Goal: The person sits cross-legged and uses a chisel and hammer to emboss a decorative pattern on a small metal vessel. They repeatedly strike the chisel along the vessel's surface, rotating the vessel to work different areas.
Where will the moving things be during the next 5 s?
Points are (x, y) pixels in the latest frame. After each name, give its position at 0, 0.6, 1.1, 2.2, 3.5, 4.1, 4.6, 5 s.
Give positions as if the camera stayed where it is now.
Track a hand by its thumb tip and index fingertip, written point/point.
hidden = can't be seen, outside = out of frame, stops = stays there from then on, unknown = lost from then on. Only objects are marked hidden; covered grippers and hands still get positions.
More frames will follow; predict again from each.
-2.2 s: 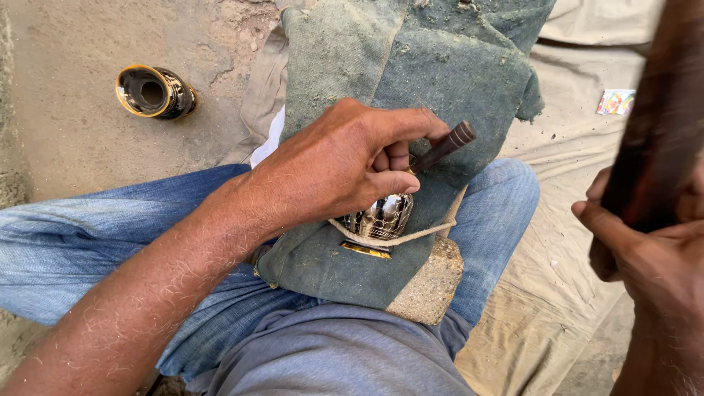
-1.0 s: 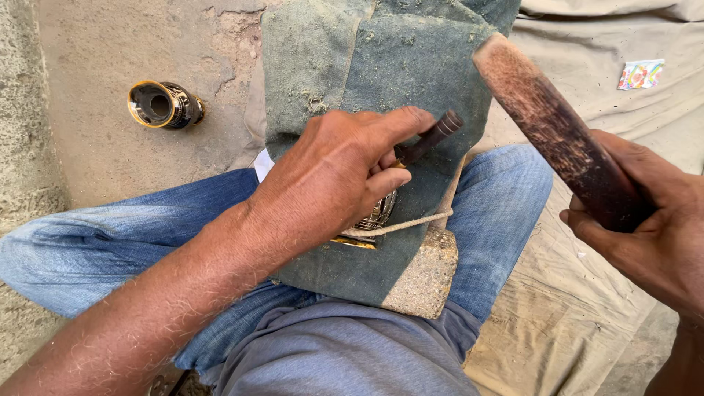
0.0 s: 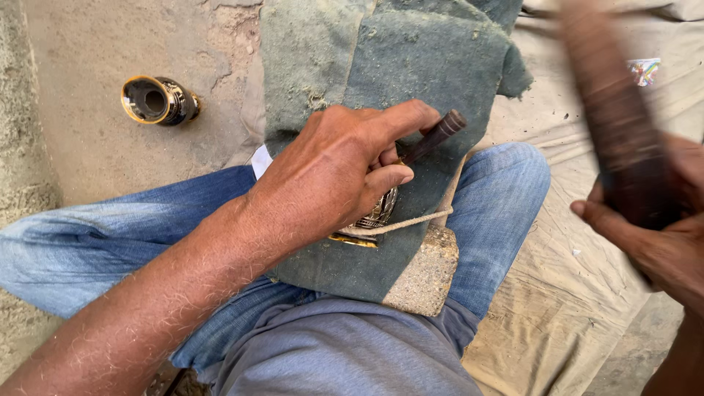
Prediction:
dark metal chisel: (430, 139) (429, 132) (430, 130) (437, 138) (433, 150) (440, 153) stops
flat wooden mallet stick: (618, 132) (654, 152) (618, 137) (580, 149) (566, 175) (601, 175) (611, 166) (648, 151)
left hand: (413, 179)/(437, 121) (414, 168)/(427, 122) (410, 164)/(434, 116) (415, 171)/(443, 122) (410, 184)/(439, 129) (416, 182)/(450, 130) stops
right hand: (582, 220)/(606, 187) (580, 208)/(595, 209) (564, 195)/(583, 154) (548, 218)/(558, 164) (577, 242)/(591, 174) (563, 236)/(590, 176) (579, 243)/(599, 186) (574, 223)/(604, 191)

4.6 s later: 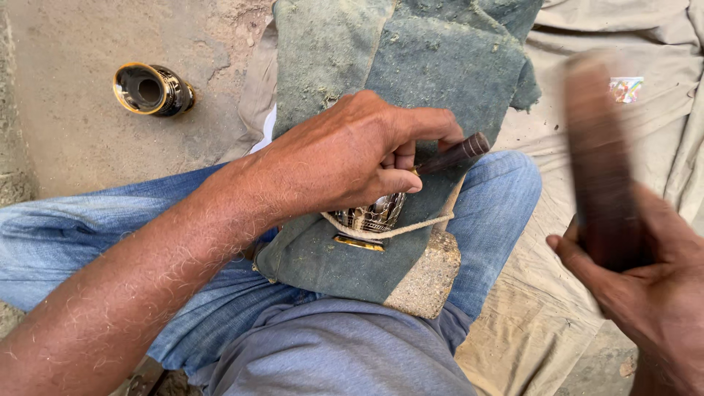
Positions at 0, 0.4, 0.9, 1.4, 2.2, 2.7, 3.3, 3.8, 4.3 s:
dark metal chisel: (448, 158) (448, 155) (450, 155) (450, 152) (453, 153) (454, 155) (456, 166) (405, 110) (358, 144)
flat wooden mallet stick: (602, 176) (636, 163) (562, 187) (588, 174) (629, 157) (675, 194) (668, 187) (557, 176) (440, 120)
small engraved black and brass vase: (372, 208) (372, 208) (372, 208) (372, 208) (372, 208) (372, 208) (372, 208) (372, 208) (377, 193)
left hand: (418, 188)/(458, 140) (419, 185)/(455, 137) (420, 183)/(452, 138) (425, 180)/(461, 133) (424, 182)/(453, 136) (424, 189)/(461, 138) (426, 200)/(476, 147) (390, 162)/(409, 100) (359, 180)/(371, 134)
right hand: (569, 248)/(590, 195) (564, 228)/(593, 199) (563, 251)/(578, 193) (568, 239)/(593, 196) (567, 236)/(594, 213) (584, 241)/(622, 220) (575, 251)/(612, 220) (496, 233)/(519, 182) (410, 203)/(451, 159)

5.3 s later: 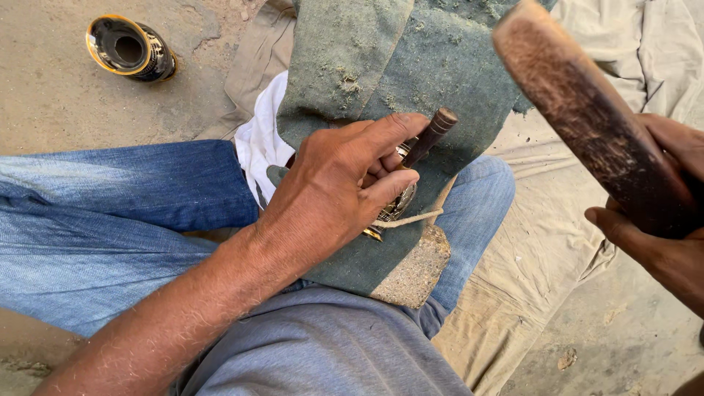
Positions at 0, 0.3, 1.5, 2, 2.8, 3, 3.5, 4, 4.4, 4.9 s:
dark metal chisel: (426, 140) (427, 141) (432, 146) (436, 149) (439, 147) (439, 140) (423, 144) (427, 146) (432, 146) (434, 150)
flat wooden mallet stick: (600, 126) (582, 152) (651, 135) (654, 136) (659, 254) (584, 155) (652, 244) (612, 142) (645, 116) (679, 131)
left hand: (412, 184)/(422, 120) (413, 183)/(426, 121) (416, 185)/(435, 125) (418, 187)/(440, 127) (419, 186)/(443, 130) (423, 181)/(447, 114) (410, 187)/(419, 134) (411, 185)/(425, 121) (417, 188)/(432, 127) (417, 188)/(435, 136)
right hand: (591, 219)/(609, 168) (602, 215)/(612, 180) (600, 208)/(643, 201) (593, 226)/(627, 208) (595, 216)/(623, 193) (587, 216)/(611, 178) (613, 213)/(631, 220) (624, 236)/(645, 235) (624, 256)/(639, 236) (616, 245)/(622, 235)

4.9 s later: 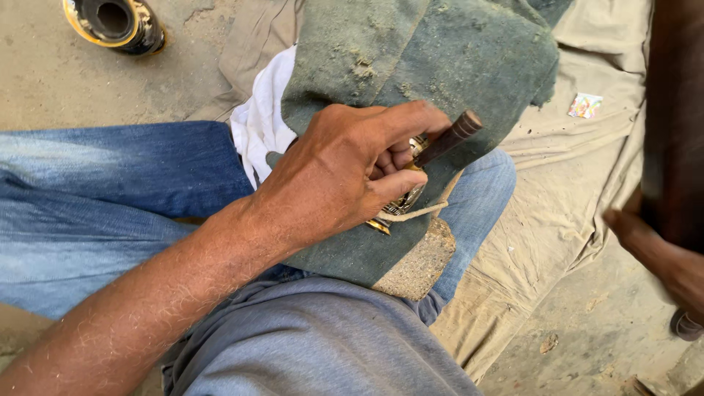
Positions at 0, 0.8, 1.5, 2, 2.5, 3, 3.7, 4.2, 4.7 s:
dark metal chisel: (444, 142) (446, 142) (452, 156) (456, 162) (456, 129) (455, 130) (460, 136) stops
flat wooden mallet stick: (675, 126) (687, 183) (694, 152) (691, 173) (667, 243) (644, 132) (639, 139) (597, 163) (661, 183)
left hand: (425, 181)/(446, 127) (423, 183)/(448, 118) (425, 192)/(463, 132) (425, 193)/(469, 141) (433, 173)/(459, 118) (432, 174)/(462, 113) (436, 176)/(474, 119) (429, 172)/(469, 123) (427, 168)/(467, 127)
right hand: (605, 237)/(611, 227) (609, 239)/(620, 237) (620, 256)/(624, 273) (602, 262)/(627, 280) (623, 235)/(670, 188) (584, 225)/(609, 187) (577, 230)/(600, 196) (577, 232)/(598, 182) (581, 230)/(606, 216)

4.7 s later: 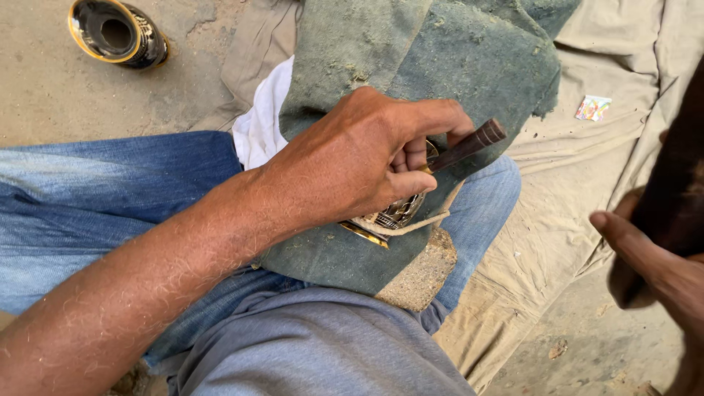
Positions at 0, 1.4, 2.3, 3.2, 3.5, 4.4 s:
dark metal chisel: (463, 148) (464, 147) (464, 148) (461, 143) (465, 145) (256, 122)
flat wooden mallet stick: (671, 187) (677, 222) (671, 242) (684, 238) (673, 253) (473, 244)
left hand: (427, 178)/(467, 138) (438, 185)/(480, 133) (434, 184)/(470, 136) (431, 183)/(472, 126) (434, 182)/(477, 127) (273, 141)/(261, 112)
right hand: (588, 235)/(614, 220) (609, 222)/(632, 208) (619, 222)/(634, 228) (636, 213)/(663, 223) (647, 221)/(663, 227) (450, 251)/(459, 224)

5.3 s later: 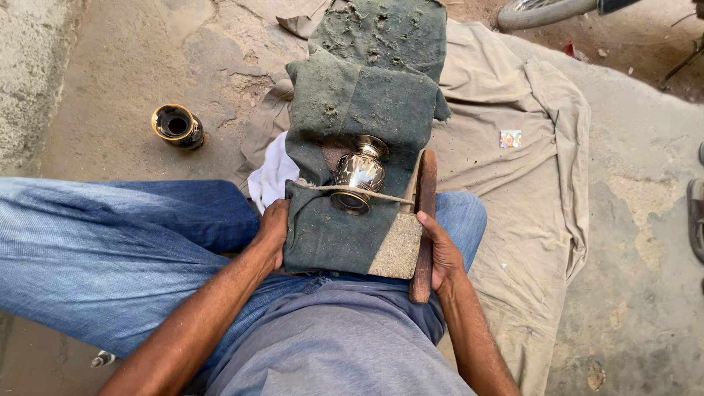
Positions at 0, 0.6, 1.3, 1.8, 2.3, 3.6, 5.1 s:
dark metal chisel: hidden hidden hidden (239, 217) (360, 127) (414, 167) (412, 159)
flat wooden mallet stick: (424, 225) (420, 225) (428, 226) (436, 235) (398, 208) (524, 175) (509, 169)
small engraved black and brass vase: (360, 175) (354, 182) (358, 196) (361, 190) stops
work slab covered in green cloth: (363, 141) (357, 147) (357, 160) (353, 170) (360, 147) stops
left hand: (287, 197)/(299, 203) (273, 201)/(286, 209) (269, 235)/(288, 237) (249, 223)/(242, 208) (373, 140)/(371, 126) (396, 191)/(418, 157) (395, 188)/(412, 152)
right hand: (423, 216)/(406, 216) (407, 224)/(405, 213) (408, 248)/(407, 224) (422, 247)/(417, 242) (384, 240)/(386, 208) (518, 227)/(521, 209) (516, 219)/(520, 198)

